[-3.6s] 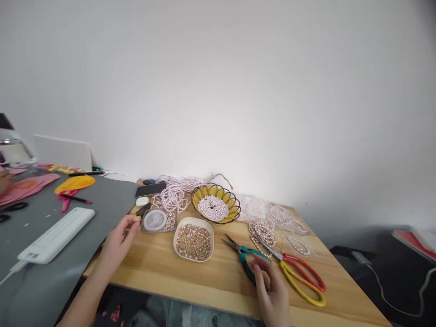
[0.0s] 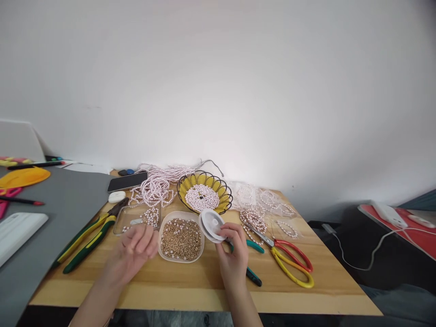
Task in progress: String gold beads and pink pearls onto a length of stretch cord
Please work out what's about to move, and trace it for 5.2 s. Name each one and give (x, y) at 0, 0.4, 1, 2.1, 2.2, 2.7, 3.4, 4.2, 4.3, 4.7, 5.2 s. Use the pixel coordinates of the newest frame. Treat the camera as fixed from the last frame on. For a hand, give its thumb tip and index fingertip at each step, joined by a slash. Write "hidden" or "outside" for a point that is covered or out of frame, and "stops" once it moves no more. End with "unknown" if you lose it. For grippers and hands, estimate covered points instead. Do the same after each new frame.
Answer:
white plastic spool of stretch cord: (213, 225) (217, 226) (204, 239) (204, 249) (204, 251) (200, 246) (193, 249) (185, 258) (185, 260) (169, 247) (162, 239)
left hand: (133, 247)/(134, 254) (108, 235)/(108, 228) (99, 232)/(98, 224) (128, 216)/(128, 210) (131, 216)/(130, 210) (125, 206)/(132, 203) (188, 255)/(196, 247) (185, 253)/(192, 242) (185, 253)/(191, 242) (166, 227)/(171, 222) (169, 224)/(171, 219)
right hand: (219, 234)/(217, 238) (220, 231)/(217, 231) (197, 249)/(201, 242) (221, 248)/(210, 256) (220, 249)/(212, 259) (213, 249)/(212, 253) (205, 247)/(202, 251) (212, 246)/(204, 242) (211, 247)/(203, 242) (232, 234)/(228, 222) (215, 234)/(200, 242)

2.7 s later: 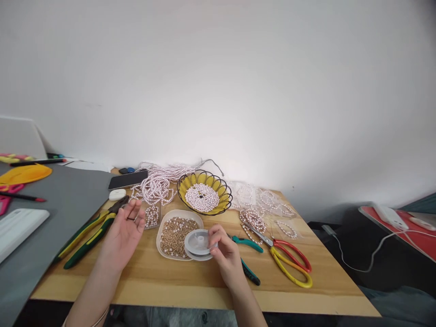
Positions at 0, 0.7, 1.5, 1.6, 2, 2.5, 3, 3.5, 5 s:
white plastic spool of stretch cord: (199, 244) (192, 246) (184, 255) (183, 258) (168, 244) (162, 237) (169, 267) (167, 266) (172, 226)
scissors with red and yellow handles: (279, 251) (279, 251) (279, 251) (279, 251) (279, 251) (279, 251) (279, 251) (279, 251) (290, 255)
left hand: (126, 204)/(132, 201) (187, 252)/(196, 245) (185, 251)/(191, 240) (184, 251)/(190, 240) (166, 225)/(170, 220) (169, 222)/(171, 217) (183, 245)/(188, 246) (182, 243)/(186, 244) (170, 233)/(179, 230)
right hand: (212, 248)/(211, 251) (204, 245)/(201, 250) (211, 244)/(203, 240) (210, 246)/(202, 240) (231, 232)/(228, 221) (215, 232)/(200, 240) (201, 265)/(195, 302) (203, 260)/(191, 292) (301, 269)/(303, 264)

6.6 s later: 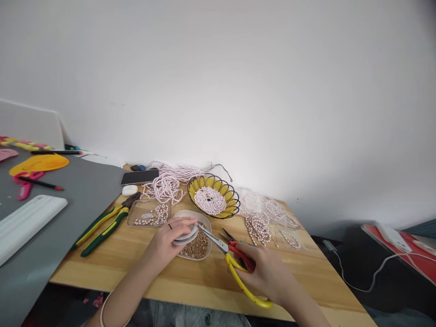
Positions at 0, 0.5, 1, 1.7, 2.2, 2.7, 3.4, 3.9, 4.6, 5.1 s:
white plastic spool of stretch cord: (185, 233) (186, 235) (188, 236) (187, 234) (187, 232) (185, 232) (185, 235) (186, 235) (177, 223) (194, 245)
scissors with red and yellow handles: (234, 257) (234, 257) (237, 257) (238, 261) (240, 262) (231, 259) (229, 260) (272, 238) (280, 265) (287, 261)
left hand: (186, 234)/(190, 239) (188, 235)/(191, 239) (190, 238)/(195, 241) (185, 238)/(194, 238) (186, 237)/(195, 238) (188, 233)/(189, 229) (189, 232)/(197, 235) (186, 231)/(196, 230) (182, 212)/(179, 204) (196, 235)/(201, 236)
right hand: (231, 262)/(230, 259) (231, 261)/(229, 256) (235, 260)/(241, 269) (233, 263)/(242, 273) (234, 264)/(244, 273) (223, 261)/(230, 272) (224, 263)/(228, 272) (262, 240)/(261, 241) (266, 240)/(264, 243) (201, 230)/(196, 223)

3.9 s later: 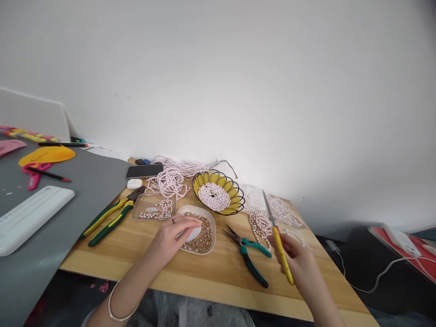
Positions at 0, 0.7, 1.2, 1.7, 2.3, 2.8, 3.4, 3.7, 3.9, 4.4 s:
white plastic spool of stretch cord: (191, 230) (181, 218) (199, 240) (205, 244) (207, 234) (207, 235) (209, 222) (216, 217) (214, 218) (211, 216)
scissors with red and yellow handles: (277, 236) (284, 262) (291, 259) stops
left hand: (191, 226)/(201, 225) (187, 207)/(184, 199) (201, 230)/(205, 231) (205, 236)/(212, 242) (209, 229)/(199, 218) (209, 225)/(213, 213) (211, 225)/(200, 205) (204, 216)/(209, 196) (204, 217)/(209, 198) (208, 222)/(205, 195)
right hand: (267, 238)/(266, 238) (271, 238)/(268, 240) (207, 225)/(202, 218) (212, 231)/(211, 234) (214, 213)/(213, 220) (216, 209)/(212, 216) (226, 208)/(223, 216) (229, 207)/(224, 214) (228, 207)/(223, 214) (224, 210)/(219, 217)

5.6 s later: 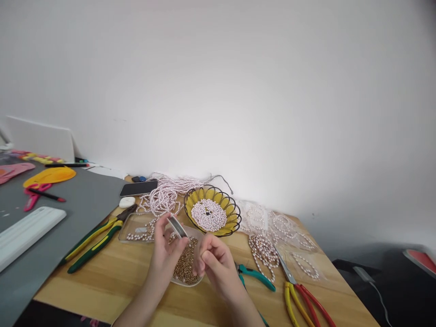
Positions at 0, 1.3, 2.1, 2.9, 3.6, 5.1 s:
white plastic spool of stretch cord: (177, 228) (192, 256) (191, 261) (188, 254) (189, 263) (184, 259)
left hand: (184, 234)/(171, 215) (198, 266)/(200, 234) (200, 272)/(200, 238) (197, 264)/(194, 234) (199, 277)/(202, 240) (190, 275)/(193, 235)
right hand: (204, 249)/(203, 258) (203, 235)/(203, 241) (203, 238)/(204, 246) (199, 248)/(200, 253) (200, 243)/(202, 250) (200, 243)/(199, 250)

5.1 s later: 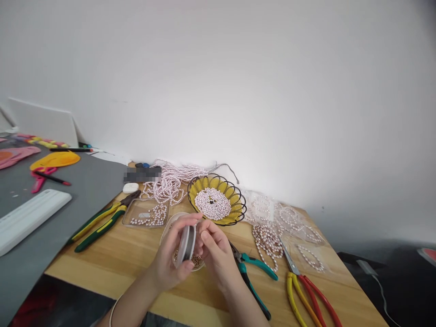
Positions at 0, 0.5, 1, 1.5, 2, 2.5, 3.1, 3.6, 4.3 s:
white plastic spool of stretch cord: (186, 246) (179, 237) (183, 237) (135, 211) (136, 214) (138, 218) stops
left hand: (192, 263)/(196, 223) (164, 217)/(190, 215) (173, 228)/(178, 227) (134, 206)/(132, 201) (165, 202)/(160, 204) (160, 181)/(160, 193) (184, 259)/(188, 262) (182, 260)/(189, 255) (193, 250)/(195, 252)
right hand: (203, 231)/(201, 238) (194, 226)/(195, 231) (221, 224)/(206, 237) (226, 220)/(208, 232) (227, 220)/(208, 232) (211, 221)/(202, 232) (221, 218)/(212, 229) (211, 219)/(202, 231) (209, 220)/(205, 236)

